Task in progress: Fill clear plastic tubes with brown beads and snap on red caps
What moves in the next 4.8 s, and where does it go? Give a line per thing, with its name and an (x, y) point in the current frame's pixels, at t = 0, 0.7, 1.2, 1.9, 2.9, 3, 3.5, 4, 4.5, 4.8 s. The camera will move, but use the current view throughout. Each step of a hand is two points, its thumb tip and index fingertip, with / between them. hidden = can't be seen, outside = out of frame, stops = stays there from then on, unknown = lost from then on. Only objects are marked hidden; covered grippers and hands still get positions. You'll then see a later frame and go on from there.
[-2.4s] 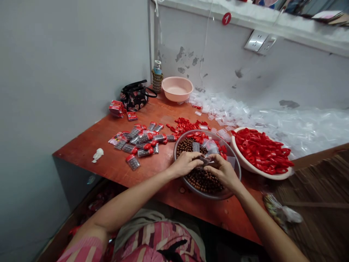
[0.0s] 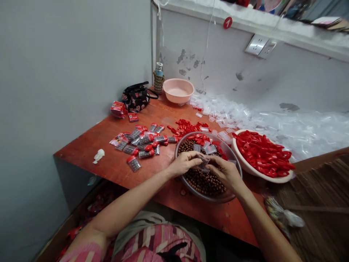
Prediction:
red plastic cap: (210, 162) (208, 163) (203, 162) (208, 167) hidden hidden hidden hidden hidden hidden
left hand: (204, 161)/(207, 159) (205, 165)/(210, 162) (203, 164)/(208, 162) (205, 167)/(212, 163) (164, 135)/(165, 129) (177, 142)/(180, 136) (198, 153)/(202, 149) (196, 155)/(203, 150) (206, 166)/(210, 163) (206, 170)/(211, 168)
right hand: (208, 166)/(204, 159) (211, 168)/(205, 158) (210, 167)/(204, 157) (210, 165)/(201, 161) (209, 173)/(203, 164) (208, 172)/(204, 164) (210, 170)/(208, 173) (203, 169)/(201, 163) (213, 169)/(206, 160) (211, 179)/(210, 176)

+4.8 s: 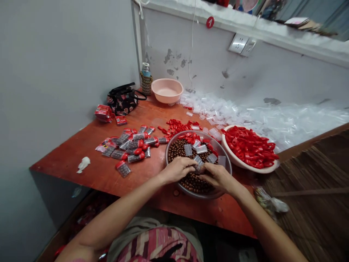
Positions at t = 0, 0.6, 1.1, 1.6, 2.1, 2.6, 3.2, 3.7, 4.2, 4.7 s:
clear plastic tube: (198, 167) (192, 158) (194, 161) (191, 164) (191, 161) (190, 162) (144, 133) hidden hidden hidden
red plastic cap: hidden hidden (198, 159) (195, 164) (201, 161) (195, 161) (150, 131) hidden hidden hidden
left hand: (196, 168)/(201, 167) (192, 160)/(196, 157) (195, 163)/(200, 160) (193, 165)/(198, 162) (193, 162)/(198, 157) (193, 162)/(198, 157) (149, 134)/(150, 128) (189, 156)/(192, 150) (193, 164)/(198, 155) (198, 169)/(202, 163)
right hand: (201, 177)/(201, 175) (210, 145)/(209, 145) (201, 165)/(198, 158) (197, 167)/(195, 162) (210, 161)/(204, 157) (195, 159)/(190, 158) (205, 171)/(204, 163) (206, 171)/(201, 171) (200, 172)/(197, 159) (205, 169)/(202, 163)

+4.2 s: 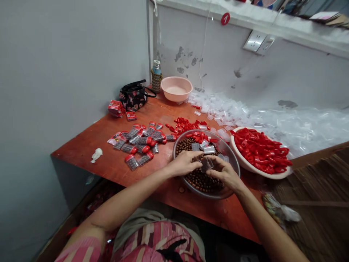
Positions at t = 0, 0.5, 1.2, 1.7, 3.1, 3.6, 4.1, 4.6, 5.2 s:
clear plastic tube: (207, 164) (207, 163) (198, 153) (199, 150) (198, 151) (200, 155) (201, 159) (170, 134) hidden
red plastic cap: hidden hidden hidden (211, 152) (206, 152) (209, 155) (206, 159) (177, 130) hidden
left hand: (201, 163)/(206, 154) (205, 167)/(209, 162) (201, 157)/(203, 154) (201, 153)/(203, 150) (200, 154)/(204, 150) (201, 156)/(205, 151) (202, 161)/(209, 155) (172, 136)/(173, 128) (189, 148)/(193, 146)
right hand: (207, 170)/(204, 157) (213, 168)/(210, 163) (214, 141)/(212, 140) (213, 155)/(211, 153) (219, 155)/(212, 147) (221, 159)/(214, 153) (207, 157)/(200, 153) (210, 142)/(207, 140) (206, 145)/(200, 141)

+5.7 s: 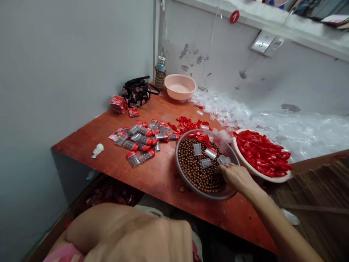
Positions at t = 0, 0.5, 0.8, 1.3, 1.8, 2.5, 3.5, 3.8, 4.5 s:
clear plastic tube: (220, 170) (203, 162) (207, 160) (208, 162) (202, 155) (202, 154) (208, 158) (207, 160) (203, 154)
red plastic cap: hidden hidden hidden hidden hidden (208, 150) (214, 158) (212, 160) (211, 153)
right hand: (224, 170)/(220, 170) (204, 167)/(201, 162) (209, 164)/(209, 159) (214, 167)/(209, 161) (218, 148)/(215, 148) (209, 153)/(206, 146) (212, 163)/(214, 156) (214, 163)/(212, 157) (219, 161)/(218, 150)

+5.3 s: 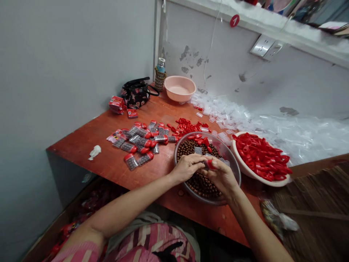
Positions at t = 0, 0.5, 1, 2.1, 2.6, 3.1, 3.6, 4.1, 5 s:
clear plastic tube: (205, 164) (200, 155) hidden hidden hidden hidden hidden hidden hidden
red plastic cap: (210, 163) (207, 153) hidden hidden hidden hidden hidden hidden hidden
clear plastic tube: hidden hidden (206, 167) (206, 162) (205, 159) (204, 162) (204, 160) (202, 159) (199, 156)
left hand: (205, 165)/(212, 161) (199, 155)/(204, 149) (169, 137)/(170, 130) (201, 164)/(206, 162) (200, 161)/(203, 157) (200, 165)/(207, 161) (199, 161)/(204, 157) (200, 162)/(205, 160) (199, 158)/(203, 152)
right hand: (211, 162)/(202, 157) (218, 158)/(211, 152) (208, 169)/(206, 164) (205, 169)/(206, 163) (207, 166)/(204, 164) (214, 161)/(210, 157) (215, 170)/(211, 165) (208, 147)/(209, 147) (213, 153)/(209, 150)

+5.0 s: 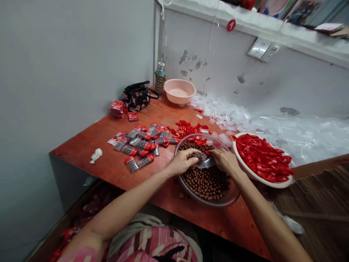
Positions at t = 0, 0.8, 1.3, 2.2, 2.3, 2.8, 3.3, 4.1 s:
red plastic cap: (209, 153) (217, 151) (214, 161) (210, 163) (215, 164) (206, 162) (216, 158) (202, 160)
right hand: (214, 154)/(210, 152) (217, 157)/(216, 149) (215, 167)/(210, 157) (212, 168)/(207, 158) (214, 168)/(209, 158) (210, 168)/(206, 159) (215, 163)/(212, 154) (205, 164)/(202, 159)

